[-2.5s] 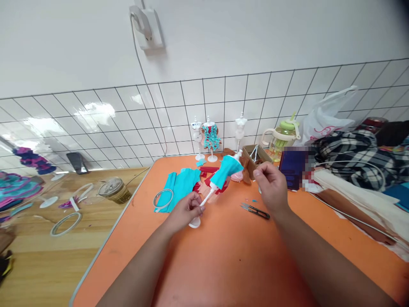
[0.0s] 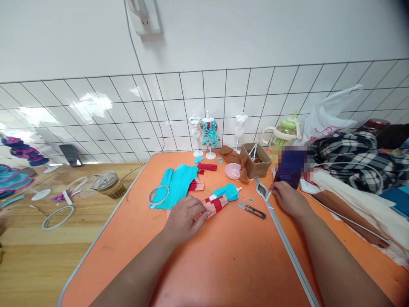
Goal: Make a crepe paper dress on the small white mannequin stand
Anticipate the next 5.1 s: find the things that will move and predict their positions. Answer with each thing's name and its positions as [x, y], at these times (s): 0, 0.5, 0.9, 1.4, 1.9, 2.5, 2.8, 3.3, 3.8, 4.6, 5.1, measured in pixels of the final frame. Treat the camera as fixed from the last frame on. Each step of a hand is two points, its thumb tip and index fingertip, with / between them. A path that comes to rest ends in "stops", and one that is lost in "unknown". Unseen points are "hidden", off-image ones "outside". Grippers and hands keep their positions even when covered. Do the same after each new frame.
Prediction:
small piece of white tape: hidden hidden hidden hidden hidden hidden hidden hidden [221, 214] [226, 206] [226, 209]
white tape strip: [269, 202] [266, 204] [269, 207] [221, 211] [225, 213] [221, 211] [235, 206] [253, 200] [266, 195] [275, 203] [275, 203]
left hand: [207, 211]/[206, 216] [209, 215]/[207, 220] [211, 218]/[209, 222] [220, 212]/[226, 213] [214, 207]/[213, 212] [218, 212]/[221, 211] [220, 218]/[219, 205] [221, 217]/[224, 221] [223, 219]/[225, 215] [210, 225]/[228, 203] [218, 229]/[229, 209]
right hand: [275, 191]/[271, 189] [265, 203]/[268, 201] [270, 194]/[271, 199] [240, 220]/[232, 219] [247, 217]/[235, 211] [224, 212]/[222, 212] [227, 212]/[225, 215] [233, 214]/[226, 218] [267, 197]/[263, 190] [231, 212]/[224, 208] [236, 205]/[230, 206]

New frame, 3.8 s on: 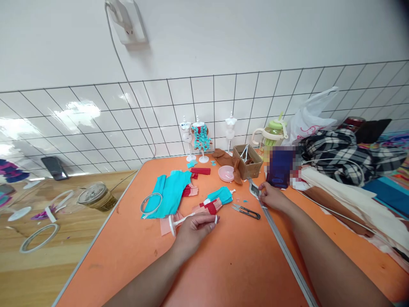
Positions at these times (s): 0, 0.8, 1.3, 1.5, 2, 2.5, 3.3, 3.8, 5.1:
small piece of white tape: [216, 219] [219, 211] [220, 214] [220, 210] [235, 195] [218, 219] stops
white tape strip: [259, 195] [269, 203] stops
left hand: [217, 224]/[220, 220] [204, 232]/[222, 208] [213, 236]/[223, 213] [210, 231]/[222, 208] [231, 225]/[231, 229] [219, 221]/[223, 222] [217, 223]/[223, 228] [221, 223]/[222, 229] [221, 224]/[224, 225]
right hand: [262, 198]/[257, 191] [226, 216]/[219, 213] [230, 209]/[225, 209] [227, 214]/[221, 207] [236, 198]/[235, 200] [221, 217]/[218, 220] [221, 222]/[214, 220] [222, 220]/[216, 220] [223, 220]/[220, 222]

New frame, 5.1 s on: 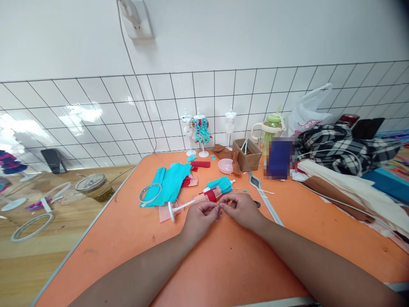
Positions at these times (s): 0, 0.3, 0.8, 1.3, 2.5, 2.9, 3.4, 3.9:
left hand: [220, 208]/[223, 211] [218, 208]/[223, 209] [221, 210]/[222, 211] [220, 215]/[221, 217] [217, 212]/[219, 214] [218, 211]/[218, 216] [219, 198]/[215, 193] [216, 188]/[213, 188]
right hand: [222, 205]/[219, 207] [222, 207]/[216, 207] [221, 201]/[223, 204] [241, 163]/[242, 163] [219, 208]/[216, 207] [220, 207]/[220, 211] [236, 179]/[234, 181] [228, 179]/[226, 163]

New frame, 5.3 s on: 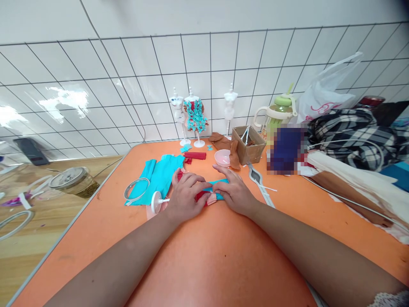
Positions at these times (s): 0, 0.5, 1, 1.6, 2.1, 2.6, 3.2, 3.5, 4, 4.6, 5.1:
left hand: [207, 192]/[211, 188] [207, 190]/[209, 194] [207, 191]/[209, 193] [206, 192]/[211, 189] [208, 190]/[210, 191] [208, 189]/[209, 191] [209, 190]/[209, 191] [209, 190]/[209, 191] [208, 190]/[209, 189] [207, 189]/[209, 190] [172, 206]/[184, 196]
right hand: [219, 189]/[214, 192] [219, 189]/[214, 189] [215, 191]/[214, 191] [217, 190]/[216, 191] [216, 190]/[214, 190] [217, 187]/[216, 187] [217, 188]/[214, 188] [216, 190]/[214, 187] [215, 187]/[215, 187] [219, 182]/[219, 178] [238, 190]/[232, 185]

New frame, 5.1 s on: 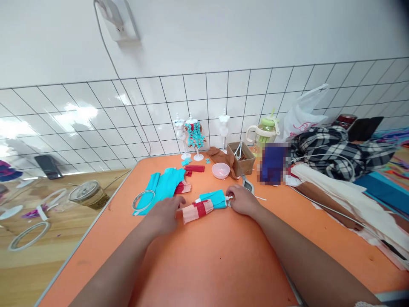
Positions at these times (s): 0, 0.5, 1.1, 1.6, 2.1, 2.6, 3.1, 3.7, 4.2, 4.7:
small white mannequin with turquoise, pink and red dress: [206, 205] [203, 179] [206, 173] stops
pink and red crepe paper ruffle: [182, 188] [182, 188] [182, 188] [182, 188] [182, 188] [182, 188] [182, 188] [170, 189] [165, 219] [196, 205]
turquoise crepe paper sheet: [162, 187] [162, 187] [162, 187] [162, 187] [162, 187] [163, 181] [161, 181] [161, 181] [157, 184] [148, 187]
pink crepe paper piece: [159, 219] [159, 219] [159, 219] [159, 219] [159, 219] [159, 219] [159, 219] [159, 219] [150, 240] [194, 265]
left hand: [175, 215]/[186, 206] [186, 203]/[192, 198] [207, 198]/[208, 198] [208, 199]/[209, 198] [206, 198]/[206, 200] [175, 194]/[178, 189] [167, 189]/[167, 183] [159, 184]/[158, 183] [161, 183]/[164, 177] [193, 269]/[202, 243]
right hand: [233, 200]/[228, 196] [234, 191]/[227, 187] [231, 193]/[226, 192] [230, 190]/[224, 188] [230, 193]/[224, 190] [232, 189]/[226, 184] [208, 232]/[206, 233] [171, 200]/[172, 189] [177, 221]/[178, 220] [203, 213]/[201, 213]

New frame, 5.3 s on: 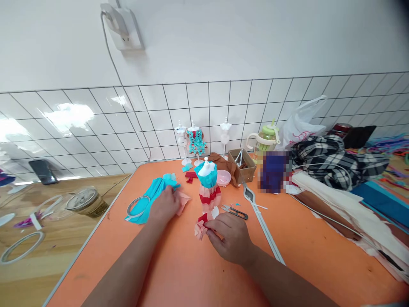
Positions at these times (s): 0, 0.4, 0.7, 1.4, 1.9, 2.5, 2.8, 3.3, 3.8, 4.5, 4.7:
pink and red crepe paper ruffle: [203, 224] [202, 224] [202, 223] [201, 226] [194, 240] [205, 229] [206, 230] [210, 232] [229, 227] [198, 229] [205, 225]
turquoise crepe paper sheet: [152, 195] [161, 187] [176, 188] [168, 198] stops
small white printed card: [164, 199] [163, 197] [173, 203] [178, 204] [178, 204] [178, 204] [178, 204] [178, 204] [178, 204] hidden hidden
left hand: [175, 195]/[174, 195] [165, 202]/[159, 199] [173, 204]/[170, 198] [197, 234]/[196, 227] [193, 223]/[193, 225] [193, 216]/[193, 218] [193, 217]/[192, 218] [191, 212]/[188, 203] [226, 220]/[220, 204] [205, 214]/[199, 222] [203, 213]/[196, 221]
right hand: [210, 229]/[207, 228] [209, 229]/[206, 228] [208, 229]/[206, 227] [205, 234]/[208, 234] [208, 230]/[209, 229] [210, 221]/[210, 220] [216, 220]/[216, 214] [214, 224]/[218, 223] [238, 207]/[237, 204] [220, 212]/[213, 197] [222, 206]/[218, 196]

